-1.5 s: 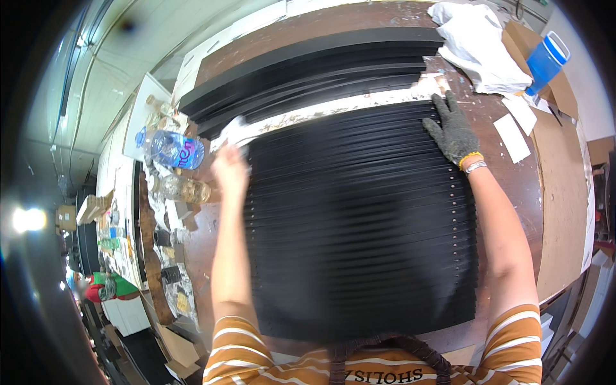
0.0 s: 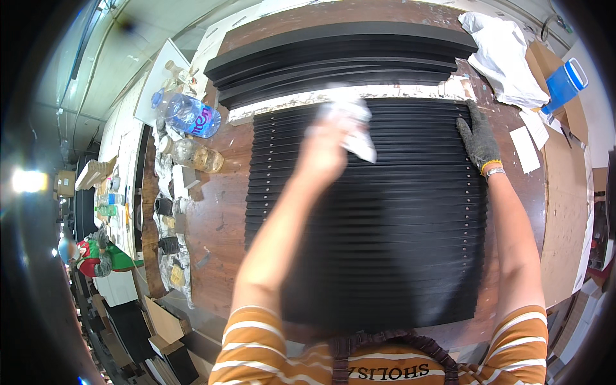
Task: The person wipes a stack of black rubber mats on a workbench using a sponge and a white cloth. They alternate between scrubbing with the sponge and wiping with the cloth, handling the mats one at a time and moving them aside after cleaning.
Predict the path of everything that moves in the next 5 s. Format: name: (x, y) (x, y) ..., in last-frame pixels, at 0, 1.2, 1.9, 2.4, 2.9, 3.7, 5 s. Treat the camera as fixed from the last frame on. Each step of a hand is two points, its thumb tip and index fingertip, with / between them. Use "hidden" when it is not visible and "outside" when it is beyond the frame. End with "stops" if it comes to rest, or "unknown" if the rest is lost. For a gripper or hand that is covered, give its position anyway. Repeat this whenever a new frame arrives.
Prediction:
white cloth: (348, 123) (233, 154) (240, 170) (280, 184) (277, 199) (306, 193) (231, 219)
left hand: (327, 139)/(343, 127) (235, 163)/(240, 151) (242, 198)/(244, 180) (275, 213)/(287, 197) (277, 211)/(285, 200) (295, 214)/(312, 194) (231, 227)/(234, 214)
right hand: (459, 120)/(471, 101) (460, 120)/(471, 101) (460, 154)/(477, 127) (461, 151)/(478, 127) (453, 174)/(467, 146) unknown

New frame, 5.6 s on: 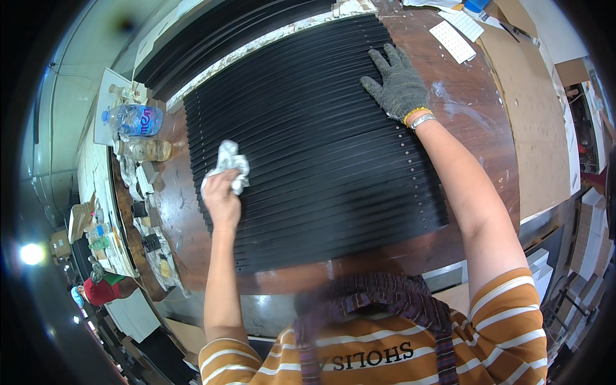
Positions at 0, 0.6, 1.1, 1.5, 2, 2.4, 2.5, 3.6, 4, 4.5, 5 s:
white cloth: (228, 167) (183, 180) (181, 191) (197, 198) (187, 198) (188, 191) (197, 192) (198, 201) (195, 195) (194, 195) (209, 251)
left hand: (234, 176)/(242, 168) (187, 194)/(189, 181) (190, 198)/(194, 190) (197, 207)/(200, 197) (194, 206)/(193, 194) (189, 202)/(189, 194) (200, 194)/(201, 194) (208, 197)/(208, 190) (203, 194)/(202, 187) (202, 207)/(196, 193) (187, 274)/(178, 271)
right hand: (364, 78)/(375, 49) (364, 79)/(375, 49) (372, 77)/(379, 49) (376, 76)/(380, 48) (377, 74)/(382, 47) (378, 74)/(383, 47) (378, 73)/(383, 47) (378, 74)/(382, 47) (377, 75)/(382, 47) (377, 75)/(383, 47) (382, 84)/(386, 56)

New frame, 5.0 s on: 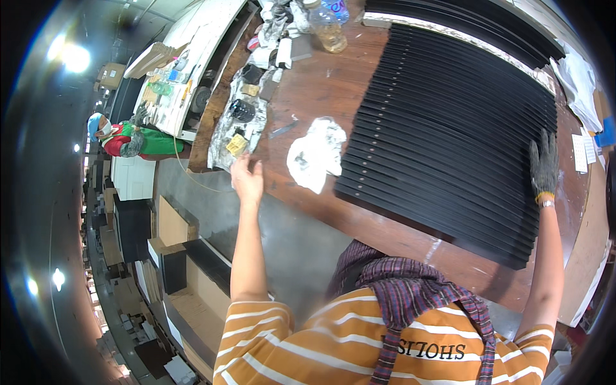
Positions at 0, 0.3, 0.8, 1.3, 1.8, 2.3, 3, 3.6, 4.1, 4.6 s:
yellow sponge: (237, 145) (238, 144) (353, 90) (350, 72) (403, 90) (425, 91) (394, 90) (388, 107) (288, 118) (233, 146)
left hand: (259, 165)/(251, 156) (237, 155)/(229, 144) (345, 104)/(344, 75) (337, 78)/(354, 73) (377, 92)/(395, 96) (402, 92)/(416, 94) (371, 93)/(388, 90) (367, 110)/(378, 107) (274, 129)/(284, 119) (235, 147)/(230, 142)
right hand: (533, 144)/(545, 129) (512, 165)/(528, 150) (508, 164)/(526, 149) (507, 163)/(525, 149) unknown

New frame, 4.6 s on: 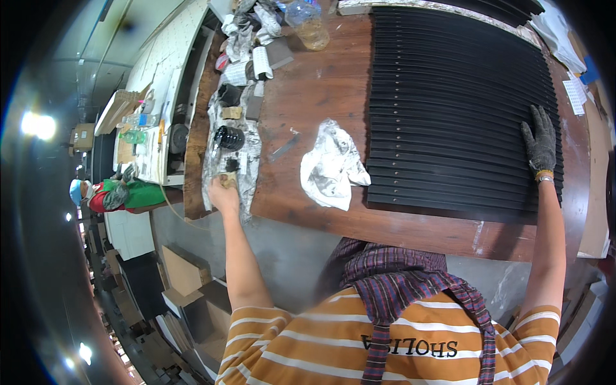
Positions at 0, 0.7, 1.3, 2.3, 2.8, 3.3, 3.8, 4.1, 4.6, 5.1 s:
white cloth: (333, 167) (489, 136) (478, 104) (349, 22) (350, 42) (354, 36) (426, 20) (523, 51) (511, 57) (398, 49)
left hand: (230, 181)/(223, 176) (457, 130)/(460, 113) (485, 117)/(490, 108) (343, 11)/(345, 8) (345, 46)/(342, 38) (348, 37)/(350, 33) (444, 30)/(424, 12) (532, 70)/(527, 51) (497, 62)/(513, 66) (376, 57)/(391, 44)

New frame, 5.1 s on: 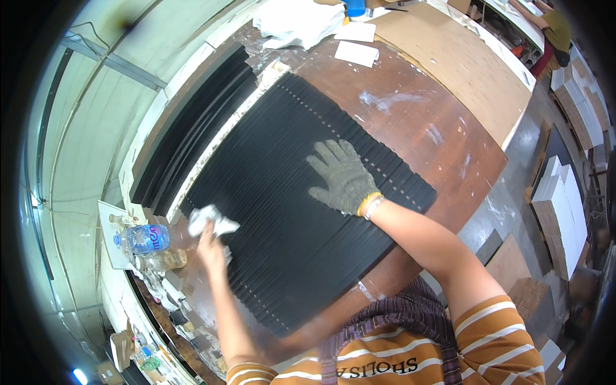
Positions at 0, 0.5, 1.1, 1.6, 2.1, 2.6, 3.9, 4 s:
white cloth: (212, 228) (305, 243) (392, 205) (233, 340) (280, 302) (305, 277) (380, 181) (386, 176)
left hand: (212, 239)/(210, 220) (297, 261)/(316, 252) (398, 231)/(411, 208) (235, 353)/(237, 342) (296, 303)/(296, 290) (318, 286)/(318, 268) (400, 186)/(398, 164) (401, 183)/(402, 162)
right hand: (313, 189)/(312, 155) (424, 209)/(428, 166) (413, 211)/(418, 169) (422, 202)/(424, 160) (429, 195)/(429, 155) (429, 196)/(429, 154) (419, 210)/(425, 166) (422, 195)/(429, 156)

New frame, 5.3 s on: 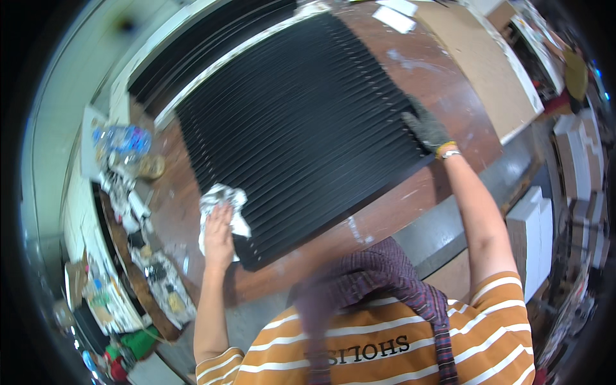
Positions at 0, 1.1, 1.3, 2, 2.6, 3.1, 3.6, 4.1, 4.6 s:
white cloth: (222, 218) (249, 187) (191, 217) (169, 237) stops
batch of black slats (ribbed mat): (300, 137) (300, 137) (300, 137) (296, 127) (313, 150) (342, 165) (314, 150) (290, 140) (291, 142)
left hand: (225, 227)/(229, 207) (240, 202)/(243, 187) (189, 229)/(187, 213) (233, 77)/(217, 69) (239, 105)/(219, 109) (273, 204)/(262, 206) (370, 237)/(384, 246) (362, 203)/(380, 207) (277, 158)/(264, 139)
right hand: (403, 115)/(409, 93) (409, 103)/(414, 85) (409, 107)/(416, 92) (374, 224)/(378, 213) (380, 176)/(388, 178) (407, 115)/(429, 121) (276, 84)/(296, 68) (225, 98)/(230, 75) (273, 63)/(280, 50)

